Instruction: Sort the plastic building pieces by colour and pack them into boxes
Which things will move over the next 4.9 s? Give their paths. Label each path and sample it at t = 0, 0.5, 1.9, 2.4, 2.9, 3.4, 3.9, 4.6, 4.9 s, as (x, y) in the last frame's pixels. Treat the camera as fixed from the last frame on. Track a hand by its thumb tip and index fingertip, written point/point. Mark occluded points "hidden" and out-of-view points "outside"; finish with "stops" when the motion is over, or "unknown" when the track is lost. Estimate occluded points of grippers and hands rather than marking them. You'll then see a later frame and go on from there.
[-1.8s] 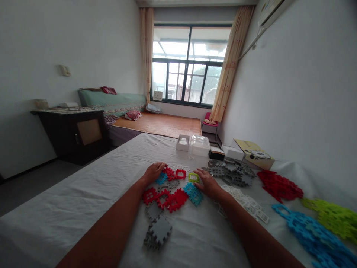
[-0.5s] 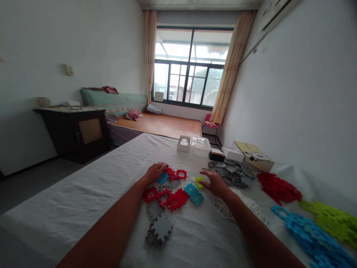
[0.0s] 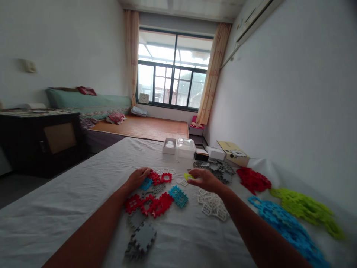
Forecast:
lime green square tile: (189, 177) (300, 194) hidden hidden hidden hidden hidden hidden hidden
right hand: (191, 179)/(190, 174) (296, 192)/(302, 191) (195, 179)/(193, 181) (182, 185)/(178, 187) (200, 184)/(195, 188) (180, 188)/(177, 191) (177, 165)/(172, 161) (176, 181)/(172, 177) (177, 181)/(176, 178)

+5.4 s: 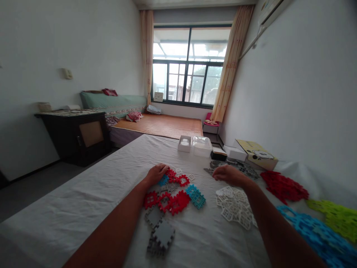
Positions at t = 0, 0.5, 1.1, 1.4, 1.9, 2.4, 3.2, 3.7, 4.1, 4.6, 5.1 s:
blue lattice tile: (192, 192) (192, 192) (192, 192) (192, 192) (200, 194) (204, 202) (204, 202) (204, 202) (204, 202) (207, 199) (320, 224)
blue frame tile: (199, 200) (199, 200) (199, 200) (199, 200) (205, 203) (211, 212) stops
red square frame tile: (183, 180) (183, 180) (183, 180) (178, 178) (182, 181) (182, 181) (182, 181) (186, 189) (186, 193) stops
right hand: (215, 179)/(212, 180) (194, 181)/(191, 183) (199, 180)/(191, 171) (193, 183)/(183, 170) (196, 185)/(190, 175) (194, 191)/(194, 186) (188, 187)/(184, 174) (194, 186)/(191, 180) (214, 200)/(211, 195) (215, 198)/(214, 193) (319, 213)/(321, 214)

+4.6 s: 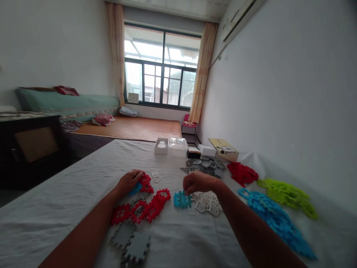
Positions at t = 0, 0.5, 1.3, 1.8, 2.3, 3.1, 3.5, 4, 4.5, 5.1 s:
blue lattice tile: (182, 198) (264, 199) hidden hidden hidden hidden hidden hidden hidden hidden
blue frame tile: (183, 204) (183, 204) (208, 192) hidden hidden hidden hidden hidden hidden hidden
blue square tile: (135, 188) (135, 188) (135, 188) (135, 188) (130, 191) (259, 199) hidden hidden hidden hidden
red square frame tile: (163, 195) (163, 195) (163, 195) (163, 195) (163, 195) (163, 195) (163, 195) (173, 189) (243, 165) hidden
left hand: (144, 173)/(146, 175) (145, 174)/(146, 174) (144, 174)/(146, 175) (143, 174)/(145, 177) (134, 165)/(141, 171) (139, 169)/(144, 173) stops
right hand: (188, 195)/(188, 191) (263, 191)/(265, 191) (210, 185)/(208, 183) (223, 191)/(221, 186) (130, 195)/(128, 189) (263, 199)/(258, 194) (211, 197)/(208, 192) (177, 196)/(176, 195) (244, 164)/(243, 163) (160, 213)/(153, 198)

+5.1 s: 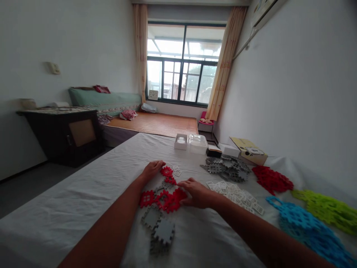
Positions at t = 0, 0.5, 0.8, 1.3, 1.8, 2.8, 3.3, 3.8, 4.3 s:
solid red tile: (179, 196) (188, 194) (245, 162) hidden hidden hidden hidden hidden hidden
red window tile: (171, 203) (171, 203) (171, 203) (171, 203) (184, 206) hidden hidden hidden hidden
red arched frame tile: (163, 199) (163, 199) (163, 199) (163, 199) (163, 199) (163, 199) (170, 207) (176, 205) (269, 165)
right hand: (182, 203)/(176, 188) (194, 201)/(188, 187) (250, 164)/(245, 160) (243, 164)/(241, 161) (187, 218)/(181, 205) (190, 196)/(185, 188) (183, 207)/(176, 198) (180, 220)/(181, 213) (272, 162)/(271, 160)

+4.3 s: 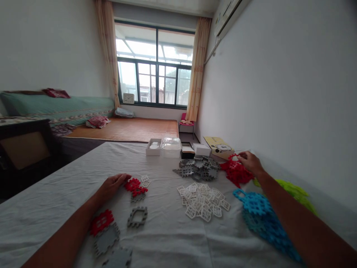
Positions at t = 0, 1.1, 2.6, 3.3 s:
red square tile: (133, 185) (133, 185) (128, 187) (232, 166)
right hand: (236, 158)/(236, 156) (142, 201)/(137, 191) (126, 193)/(126, 187) (235, 156)/(237, 157)

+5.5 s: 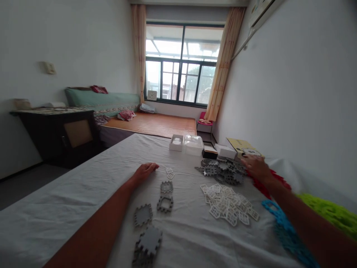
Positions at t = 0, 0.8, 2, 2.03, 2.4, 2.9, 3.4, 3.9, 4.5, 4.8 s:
grey frame tile: (165, 204) (165, 204) (165, 204) (165, 204) (165, 204) (165, 204) (175, 198) (181, 194) hidden hidden
right hand: (240, 161)/(240, 159) (176, 183)/(172, 183) (182, 186)/(180, 186) (182, 186)/(180, 186) (186, 183)/(183, 183) (176, 196)/(172, 188) (181, 206)/(169, 185) (183, 202)/(180, 189) (181, 182)/(178, 175) (166, 204)/(165, 199)

